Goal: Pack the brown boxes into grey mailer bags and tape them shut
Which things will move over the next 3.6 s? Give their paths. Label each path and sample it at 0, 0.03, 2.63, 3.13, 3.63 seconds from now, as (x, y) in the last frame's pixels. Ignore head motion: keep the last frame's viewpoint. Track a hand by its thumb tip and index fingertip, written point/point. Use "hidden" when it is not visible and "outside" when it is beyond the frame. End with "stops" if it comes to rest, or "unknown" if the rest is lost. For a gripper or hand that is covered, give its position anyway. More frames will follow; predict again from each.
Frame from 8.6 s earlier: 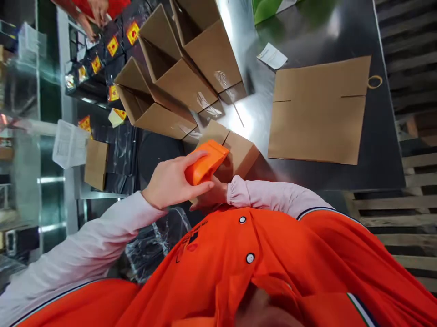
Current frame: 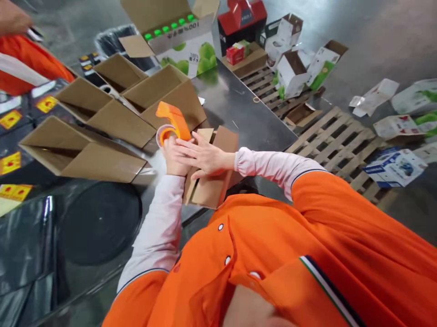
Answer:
orange tape dispenser: (172, 125) (169, 130) (196, 137) (209, 150) (197, 202)
brown cardboard box: (212, 168) (209, 168) (206, 179) (220, 162) (213, 163)
left hand: (190, 152)/(189, 151) (187, 155)/(187, 154) (203, 128)/(194, 127) (210, 164)/(206, 147) (198, 226)/(197, 194)
right hand: (192, 181)/(180, 167) (191, 180)/(179, 166) (184, 200)/(170, 185) (211, 132)/(203, 141) (205, 129)/(220, 133)

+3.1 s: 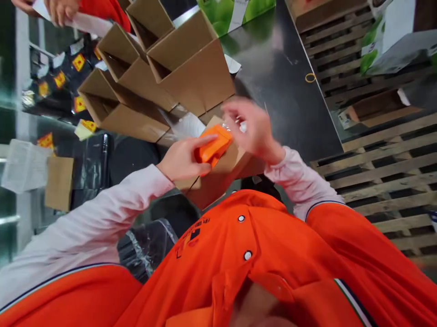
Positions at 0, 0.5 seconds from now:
orange tape dispenser: (214, 145) (188, 194)
brown cardboard box: (217, 168) (223, 153)
left hand: (208, 165)/(214, 138) (182, 218)/(192, 185)
right hand: (214, 131)/(207, 136) (219, 115)/(239, 121)

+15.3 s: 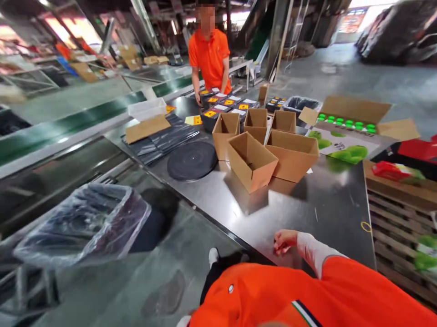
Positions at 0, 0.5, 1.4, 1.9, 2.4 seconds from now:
right hand: (275, 248)/(278, 243) (269, 244)/(272, 245) (255, 217)/(276, 221) (254, 221)/(258, 215) (245, 238)/(246, 219)

